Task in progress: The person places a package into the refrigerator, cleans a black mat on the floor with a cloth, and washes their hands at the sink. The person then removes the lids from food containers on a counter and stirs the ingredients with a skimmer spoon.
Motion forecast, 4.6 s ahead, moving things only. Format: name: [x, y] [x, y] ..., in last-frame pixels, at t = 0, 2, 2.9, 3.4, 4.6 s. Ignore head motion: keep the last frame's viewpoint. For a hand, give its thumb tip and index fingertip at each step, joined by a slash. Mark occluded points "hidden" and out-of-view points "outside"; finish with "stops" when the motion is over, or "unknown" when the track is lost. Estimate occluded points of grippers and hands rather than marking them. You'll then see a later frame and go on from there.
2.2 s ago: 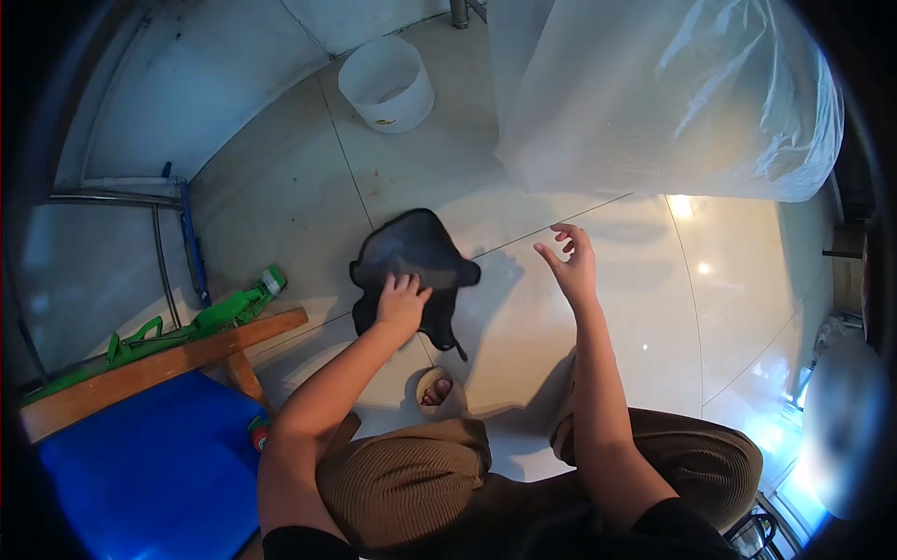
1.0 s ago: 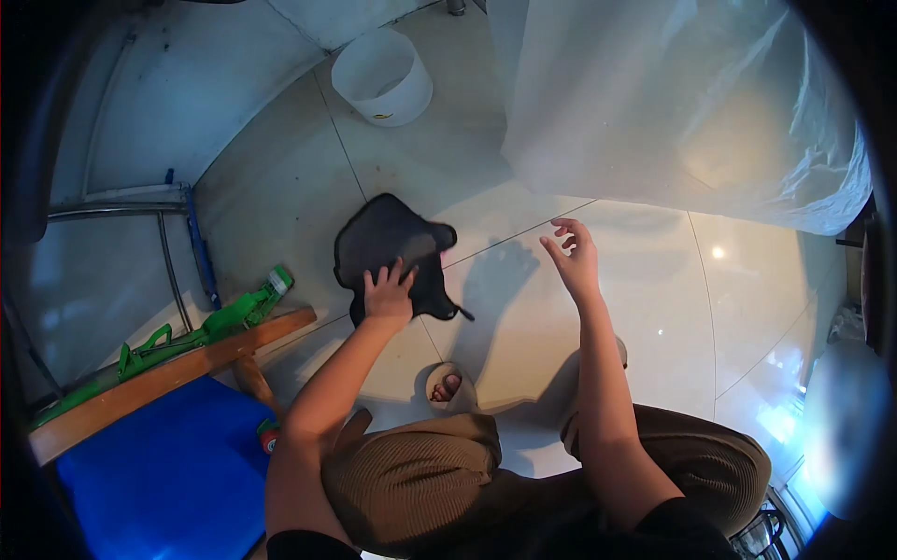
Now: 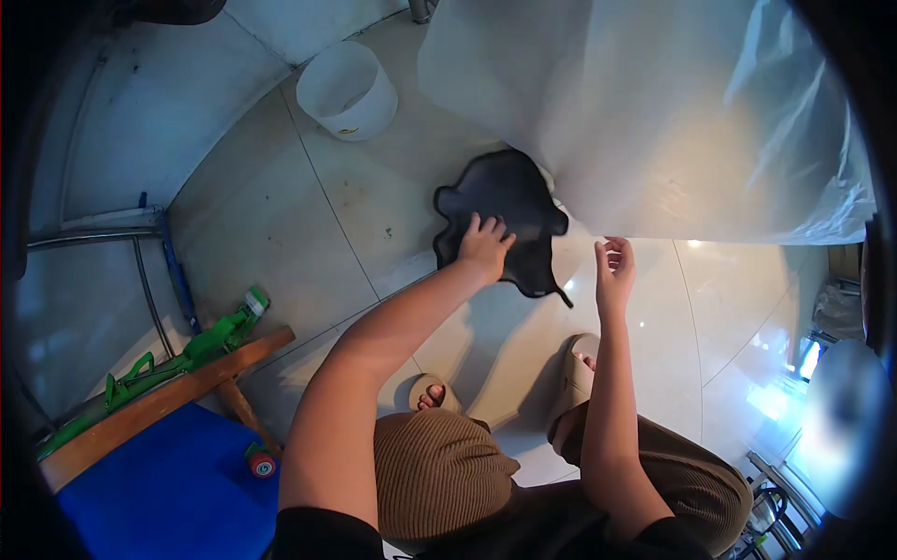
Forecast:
black and pink cloth: [502, 220] [447, 271] [451, 325] [503, 299] [396, 286]
left hand: [499, 260]/[512, 235] [444, 291]/[462, 262] [450, 341]/[472, 317] [489, 308]/[514, 295] [396, 311]/[412, 277]

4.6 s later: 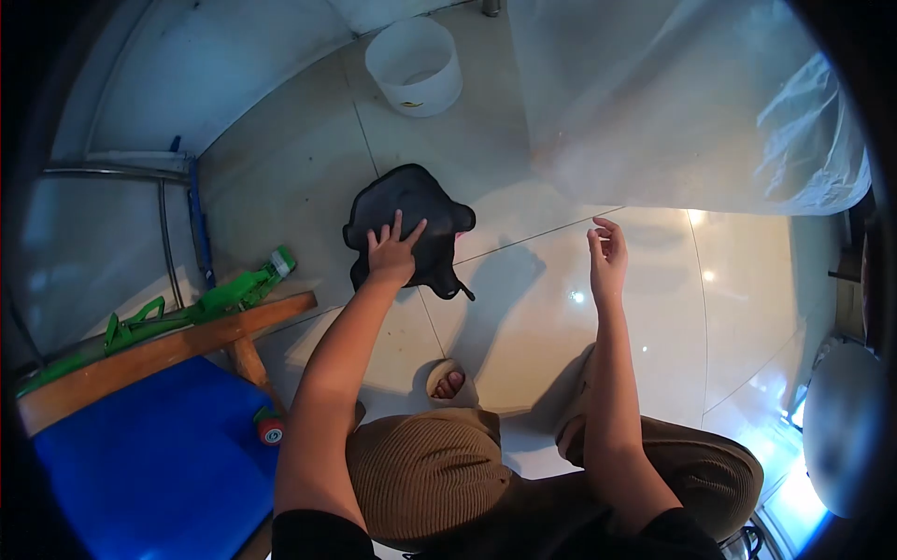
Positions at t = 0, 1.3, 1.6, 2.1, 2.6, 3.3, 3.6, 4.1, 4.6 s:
black and pink cloth: [409, 228] [458, 166] [480, 204] [398, 262] [375, 304] [496, 263] [514, 305] [421, 290] [375, 304]
left hand: [407, 254]/[425, 220] [462, 192]/[478, 164] [473, 222]/[497, 199] [394, 287]/[414, 254] [380, 328]/[395, 293] [486, 272]/[515, 261] [501, 309]/[529, 305] [414, 312]/[436, 286] [380, 328]/[392, 294]
right hand: [593, 231]/[595, 221] [586, 270]/[589, 260] [582, 255]/[586, 245] [537, 248]/[541, 237] [538, 253]/[541, 243] [578, 268]/[579, 260] [585, 265]/[587, 257] [532, 235]/[533, 225] [531, 223]/[531, 213]

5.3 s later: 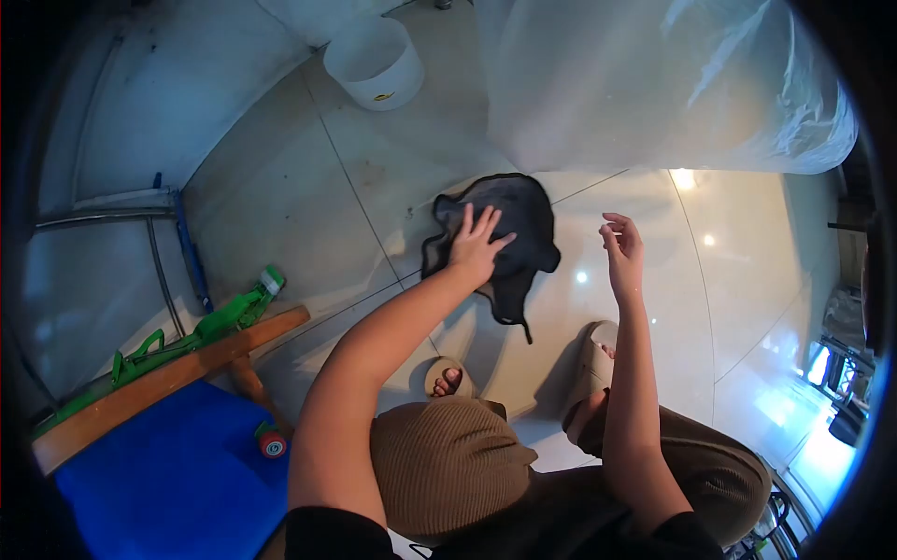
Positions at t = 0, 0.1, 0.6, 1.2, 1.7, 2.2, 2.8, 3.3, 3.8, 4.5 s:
black and pink cloth: [495, 241] [510, 236] [532, 254] [458, 266] [453, 244] [472, 228] [430, 226] [496, 273] [443, 181] [534, 255]
left hand: [490, 262]/[512, 235] [500, 255]/[524, 231] [519, 262]/[544, 249] [456, 290]/[477, 257] [455, 272]/[474, 239] [490, 240]/[495, 208] [460, 241]/[465, 209] [501, 283]/[521, 258] [468, 196]/[471, 162] [537, 262]/[558, 247]
right hand: [604, 226]/[604, 218] [594, 227]/[595, 218] [588, 148]/[586, 143] [571, 138]/[568, 133] [596, 143]/[593, 138] [597, 154]/[593, 149] [585, 159]/[582, 154] [595, 158]/[593, 152] [602, 162]/[600, 156] [620, 161]/[618, 156]

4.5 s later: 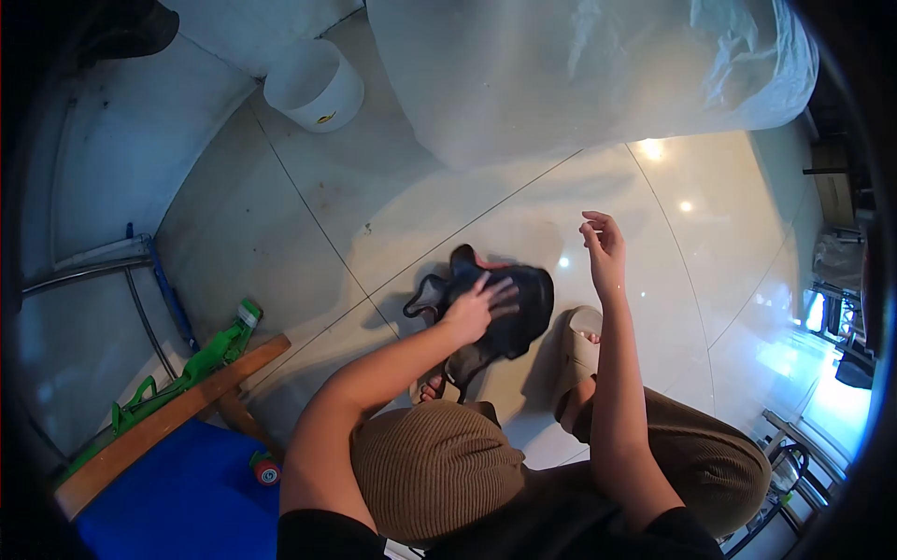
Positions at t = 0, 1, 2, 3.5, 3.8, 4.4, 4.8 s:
black and pink cloth: [488, 308] [529, 279] [454, 287] [309, 339] [324, 311] [431, 224] [321, 314]
left hand: [490, 316]/[514, 299] [526, 292]/[544, 279] [472, 304]/[496, 273] [339, 343]/[333, 316] [352, 312]/[344, 284] [455, 235]/[457, 206] [337, 311]/[330, 281]
right hand: [585, 224]/[584, 215] [609, 229]/[608, 220] [568, 220]/[567, 212] [474, 221]/[473, 211] [496, 234]/[495, 225] [535, 241]/[534, 231] [469, 241]/[467, 231]

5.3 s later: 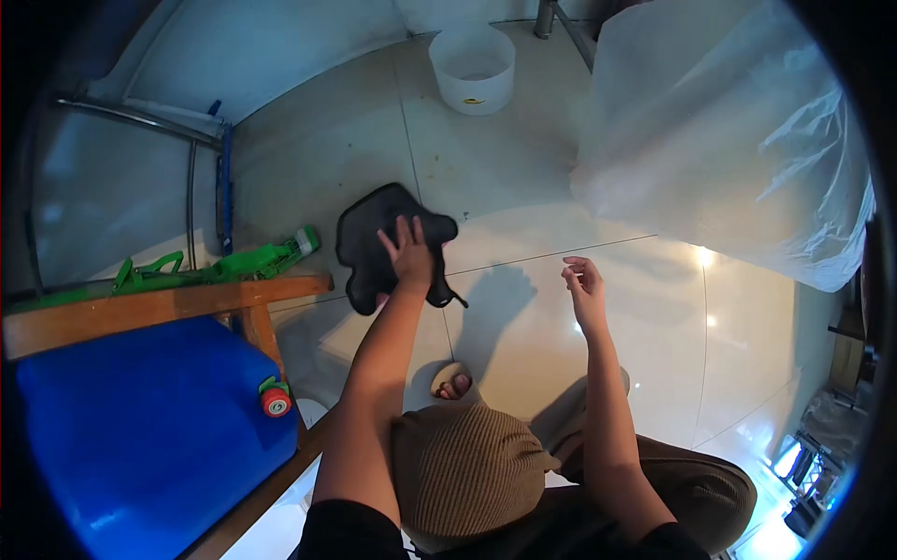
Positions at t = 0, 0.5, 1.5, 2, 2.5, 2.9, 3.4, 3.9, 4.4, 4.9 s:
black and pink cloth: [394, 245] [561, 266] [402, 305] [493, 294] [486, 275] [490, 202] [510, 156] [450, 33] [504, 60] [464, 98]
left hand: [420, 248]/[413, 219] [559, 281]/[575, 259] [433, 325]/[432, 293] [533, 337]/[529, 316] [518, 273]/[508, 271] [413, 221]/[420, 212] [492, 108]/[497, 108] [412, 66]/[419, 59] [473, 88]/[480, 81] [404, 123]/[414, 114]
right hand: [567, 269]/[566, 262] [625, 284]/[625, 276] [576, 254]/[575, 246] [609, 253]/[607, 242] [615, 257]/[613, 248] [617, 255]/[614, 246] [621, 258]/[618, 251] [612, 264]/[609, 257] [557, 240]/[552, 232] [506, 219]/[502, 212]

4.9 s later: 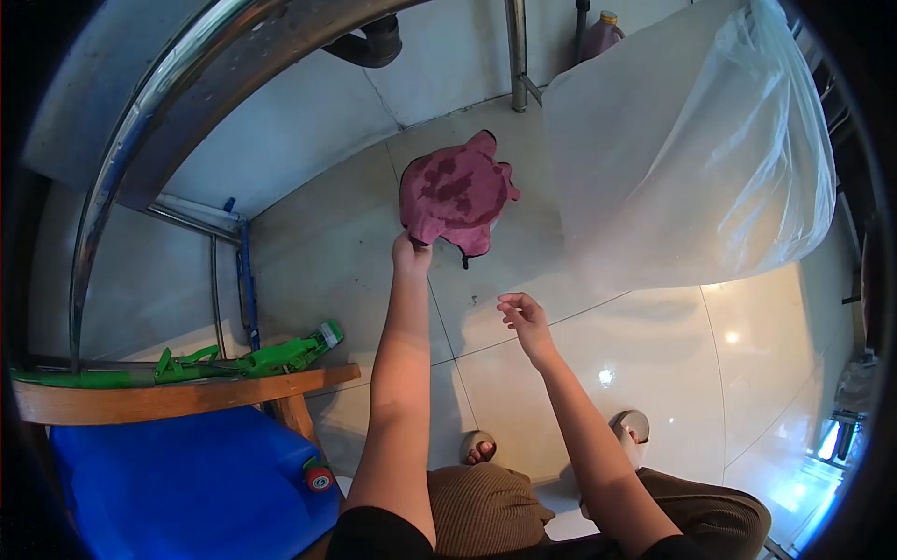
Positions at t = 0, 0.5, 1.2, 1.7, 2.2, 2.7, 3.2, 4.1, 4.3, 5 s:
black and pink cloth: [455, 195] [470, 183] [525, 171] [525, 171] hidden hidden hidden hidden hidden hidden
left hand: [406, 222]/[414, 213] [432, 211]/[439, 199] [506, 282]/[512, 275] [743, 372]/[705, 352] unknown
right hand: [505, 305]/[500, 299] [518, 306]/[515, 301] [571, 309]/[562, 303] unknown

